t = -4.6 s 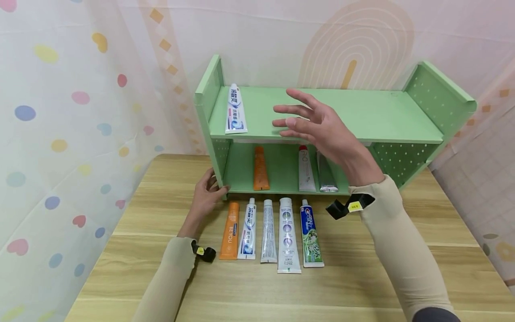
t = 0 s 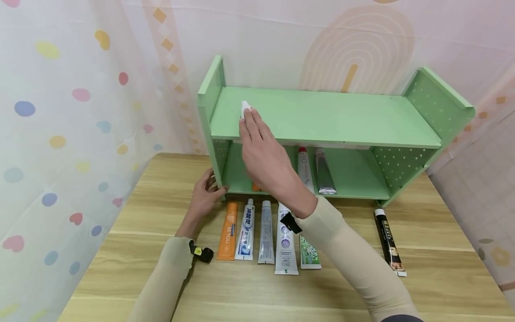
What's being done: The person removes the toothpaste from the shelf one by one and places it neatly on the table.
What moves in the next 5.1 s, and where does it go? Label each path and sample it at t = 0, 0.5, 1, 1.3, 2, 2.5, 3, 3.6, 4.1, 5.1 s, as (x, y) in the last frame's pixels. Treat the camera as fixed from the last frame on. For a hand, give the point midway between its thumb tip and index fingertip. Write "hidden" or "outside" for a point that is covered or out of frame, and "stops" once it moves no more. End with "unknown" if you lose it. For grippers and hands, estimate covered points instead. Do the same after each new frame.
white and blue toothpaste tube: (247, 110) (250, 117) (258, 128) (267, 134) (290, 152) (310, 168) (330, 180) (332, 198) (327, 209) (322, 219)
right hand: (234, 134) (243, 143) (256, 157) (270, 164) (292, 179) (312, 193) (328, 207) (331, 220) (326, 229) (316, 242)

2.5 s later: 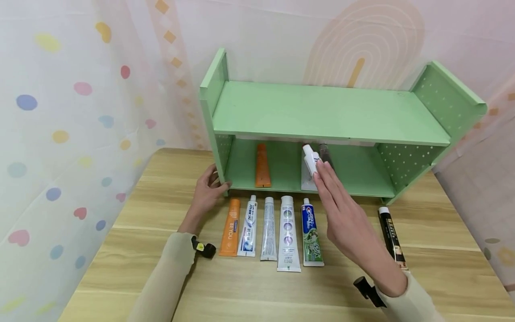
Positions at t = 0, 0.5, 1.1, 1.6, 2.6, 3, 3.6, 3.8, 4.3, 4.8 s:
white and blue toothpaste tube: (314, 165) (334, 177) (336, 196) (330, 206) (325, 217) (325, 223) (329, 232) stops
right hand: (316, 191) (331, 205) (334, 218) (329, 227) (319, 240) (315, 242) (312, 225) (311, 218) (316, 200) (322, 185)

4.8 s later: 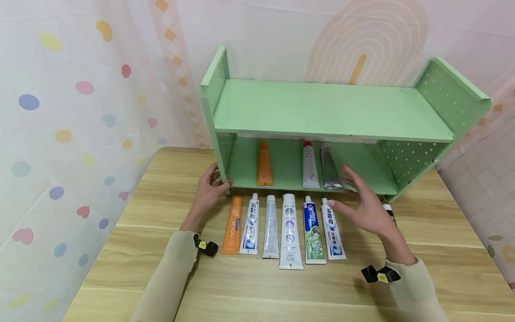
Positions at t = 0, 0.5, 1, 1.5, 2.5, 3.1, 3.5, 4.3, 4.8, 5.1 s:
shiny silver toothpaste tube: (330, 166) (330, 166) (330, 166) (330, 166) (328, 167) (330, 169) (332, 172) (337, 185) (342, 193) (344, 201)
right hand: (324, 183) (329, 167) (329, 157) (322, 156) (313, 163) (317, 166) (319, 168) (325, 179) (330, 189) (332, 193)

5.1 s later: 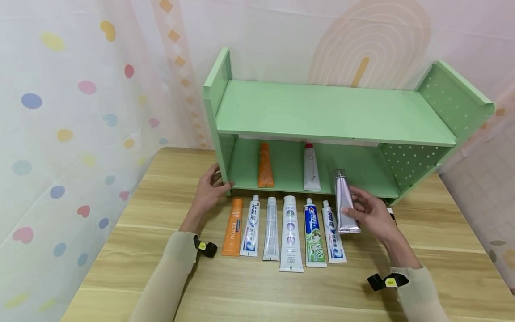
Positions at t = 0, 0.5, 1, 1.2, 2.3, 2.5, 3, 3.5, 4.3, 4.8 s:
shiny silver toothpaste tube: (345, 203) (349, 212) (352, 221) (353, 227) (353, 231) (353, 232) (356, 235) stops
right hand: (333, 196) (336, 205) (339, 216) (340, 221) (338, 228) (340, 229) (340, 222) (337, 203) (326, 186) (320, 175)

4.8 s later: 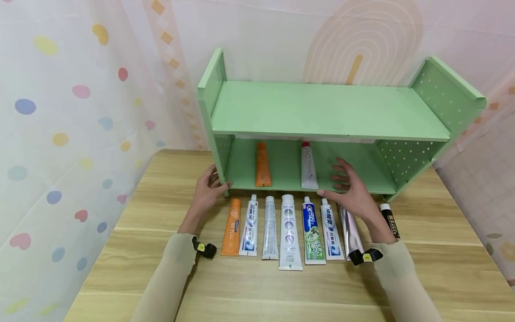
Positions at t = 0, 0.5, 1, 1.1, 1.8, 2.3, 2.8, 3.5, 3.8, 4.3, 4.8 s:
white toothpaste tube with red cap: (308, 165) (308, 165) (308, 165) (308, 165) (306, 167) (306, 171) (307, 173) (311, 179) (314, 182) (316, 190) (323, 200)
right hand: (317, 173) (309, 165) (303, 161) (302, 161) (298, 163) (294, 167) (296, 169) (299, 174) (302, 178) (306, 185) (311, 195)

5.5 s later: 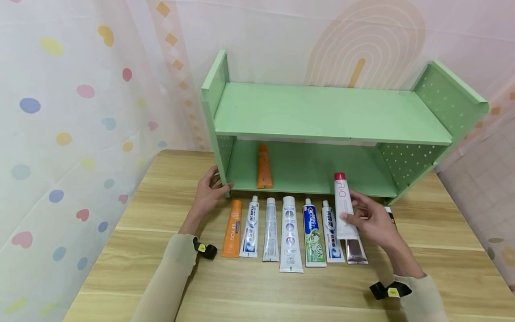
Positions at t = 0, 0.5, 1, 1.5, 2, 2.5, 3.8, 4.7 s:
white toothpaste tube with red cap: (344, 207) (359, 212) (371, 222) (377, 230) (373, 237) (374, 237) stops
right hand: (332, 201) (345, 205) (356, 214) (360, 223) (357, 232) (361, 238) (335, 210) (308, 198)

